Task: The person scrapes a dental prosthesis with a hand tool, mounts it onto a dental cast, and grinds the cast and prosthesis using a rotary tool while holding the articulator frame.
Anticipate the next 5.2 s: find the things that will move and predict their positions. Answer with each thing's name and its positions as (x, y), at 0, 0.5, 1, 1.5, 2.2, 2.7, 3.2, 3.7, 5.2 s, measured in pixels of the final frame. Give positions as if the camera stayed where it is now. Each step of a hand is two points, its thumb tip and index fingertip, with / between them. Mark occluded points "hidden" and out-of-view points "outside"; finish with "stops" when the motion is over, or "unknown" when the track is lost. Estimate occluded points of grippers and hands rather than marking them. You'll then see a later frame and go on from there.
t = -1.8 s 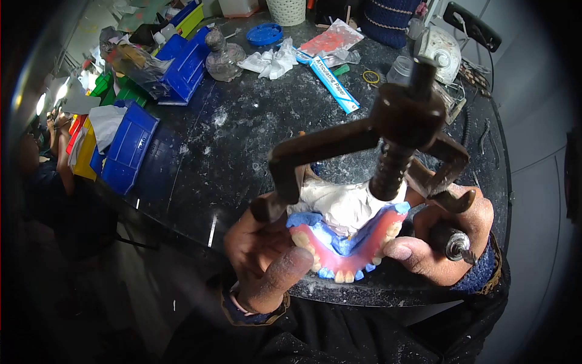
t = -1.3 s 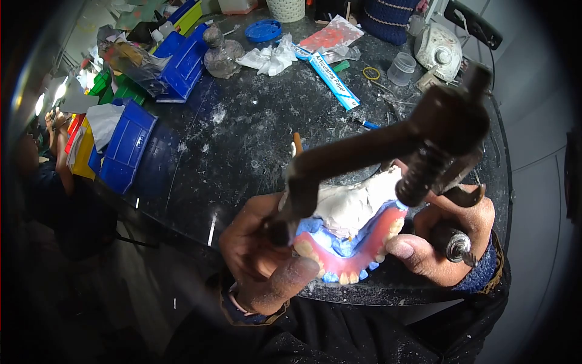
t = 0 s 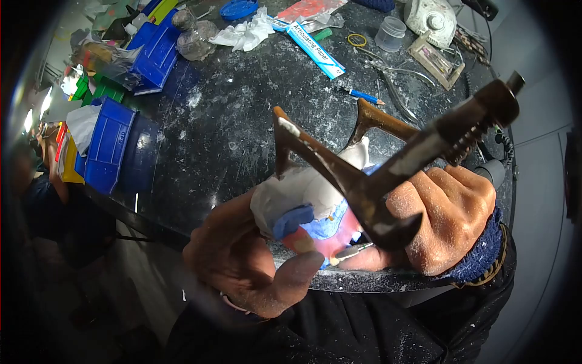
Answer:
dental cast with pink denture on bronze articulator frame: (314, 205) (316, 206) (316, 205) (319, 206) (322, 206) (325, 207) (314, 194) (336, 233) (342, 200)
rotary handpiece with grinding bur: (387, 240) (367, 245) (364, 248) (367, 244) (377, 239) (378, 240) (484, 207) (486, 218) hidden
left hand: (312, 264)/(284, 174) (342, 261)/(303, 169) (322, 268)/(295, 181) (323, 275)/(300, 171) (317, 250)/(284, 177) (323, 260)/(289, 186) (285, 257)/(252, 174) (315, 268)/(280, 210) (302, 268)/(287, 176)
right hand: (341, 261)/(389, 184) (341, 259)/(377, 189) (344, 251)/(372, 182) (343, 259)/(376, 187) (355, 249)/(379, 177) (354, 253)/(387, 183) (386, 253)/(429, 159) (389, 256)/(373, 152) (389, 258)/(394, 160)

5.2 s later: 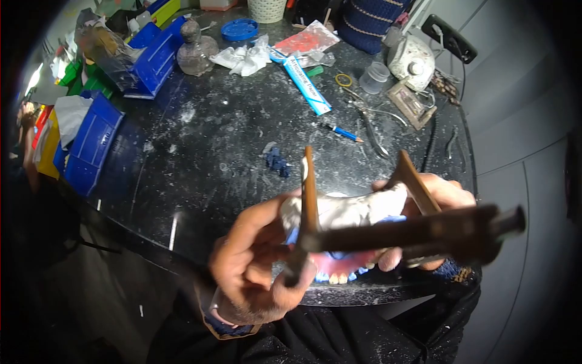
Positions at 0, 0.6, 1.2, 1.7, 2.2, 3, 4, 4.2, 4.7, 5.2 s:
dental cast with pink denture on bronze articulator frame: (344, 218) (338, 229) (340, 224) (344, 221) (345, 226) (342, 229) (345, 228) (342, 232) (342, 264) (331, 269)
rotary handpiece with grinding bur: hidden (447, 238) (439, 225) (445, 216) (444, 223) (448, 253) (444, 253) (444, 255) (426, 274) (410, 303)
left hand: (313, 273)/(297, 199) (291, 237)/(291, 193) (302, 251)/(294, 188) (305, 244)/(300, 191) (310, 265)/(297, 212) (306, 257)/(286, 193) (272, 222)/(314, 196) (267, 205)/(318, 197) (297, 217)/(339, 231) (311, 213)/(344, 224)
right hand: (380, 261)/(381, 190) (365, 276)/(384, 230) (369, 247)/(375, 205) (379, 224)/(377, 189) (375, 234)/(373, 199) (373, 259)/(389, 207) (375, 285)/(396, 232) (374, 292)/(415, 219) (355, 289)/(368, 240) (359, 293)/(355, 267)

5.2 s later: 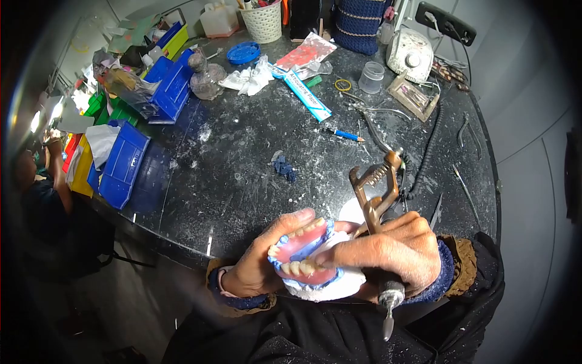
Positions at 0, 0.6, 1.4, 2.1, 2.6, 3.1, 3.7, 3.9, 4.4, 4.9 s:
dental cast with pink denture on bronze articulator frame: (318, 257) (313, 233) (310, 233) (300, 224) (296, 218) (298, 215) (311, 218) (313, 220) (319, 228) (313, 232)
rotary handpiece with grinding bur: (391, 291) (379, 293) (374, 288) (365, 286) (365, 281) (377, 264) (378, 253) (382, 250) stops
left hand: (302, 206)/(342, 218) (306, 264)/(325, 199) (296, 259)/(318, 193) (297, 253)/(298, 181) (278, 243)/(286, 174) (281, 224)/(293, 176) (262, 212)/(301, 193) (265, 209)/(301, 196) (267, 217)/(307, 215) (279, 255)/(297, 204)
right hand: (342, 279)/(324, 248) (352, 275)/(349, 273) (345, 273)/(343, 276) (340, 255)/(326, 265) (331, 241)/(325, 256) (338, 228)/(331, 231) (337, 238)/(333, 205) (337, 234)/(335, 196) (340, 232)/(337, 195) (351, 240)/(327, 197)

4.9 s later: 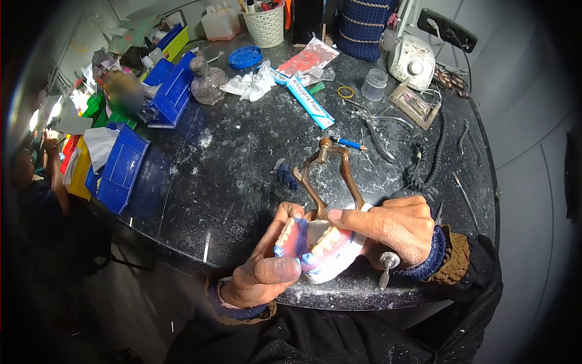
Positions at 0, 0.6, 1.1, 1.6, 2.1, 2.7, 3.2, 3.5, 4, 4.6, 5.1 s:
dental cast with pink denture on bronze articulator frame: (320, 244) (307, 239) (292, 237) (295, 235) (291, 237) (283, 248) (310, 267) (323, 264) (323, 258) (329, 254) (314, 270)
rotary handpiece with grinding bur: (389, 259) (403, 267) (394, 287) (388, 282) (395, 284) (392, 278) (420, 254) (423, 259) (419, 257) (422, 255) (431, 243)
left hand: (287, 267)/(303, 215) (316, 308)/(265, 200) (322, 316)/(230, 203) (329, 288)/(262, 207) (325, 276)/(247, 218) (336, 269)/(251, 230) (339, 269)/(288, 275) (344, 271)/(306, 291) (341, 268)/(299, 304) (335, 289)/(325, 303) (343, 268)/(319, 284)
right hand: (357, 250)/(335, 209) (353, 264)/(351, 216) (357, 271)/(329, 259) (345, 270)/(327, 244) (348, 272)/(334, 240) (346, 268)/(334, 228) (349, 280)/(349, 207) (357, 296)/(342, 223) (354, 285)/(341, 219) (361, 278)/(345, 210) (368, 242)/(348, 218)

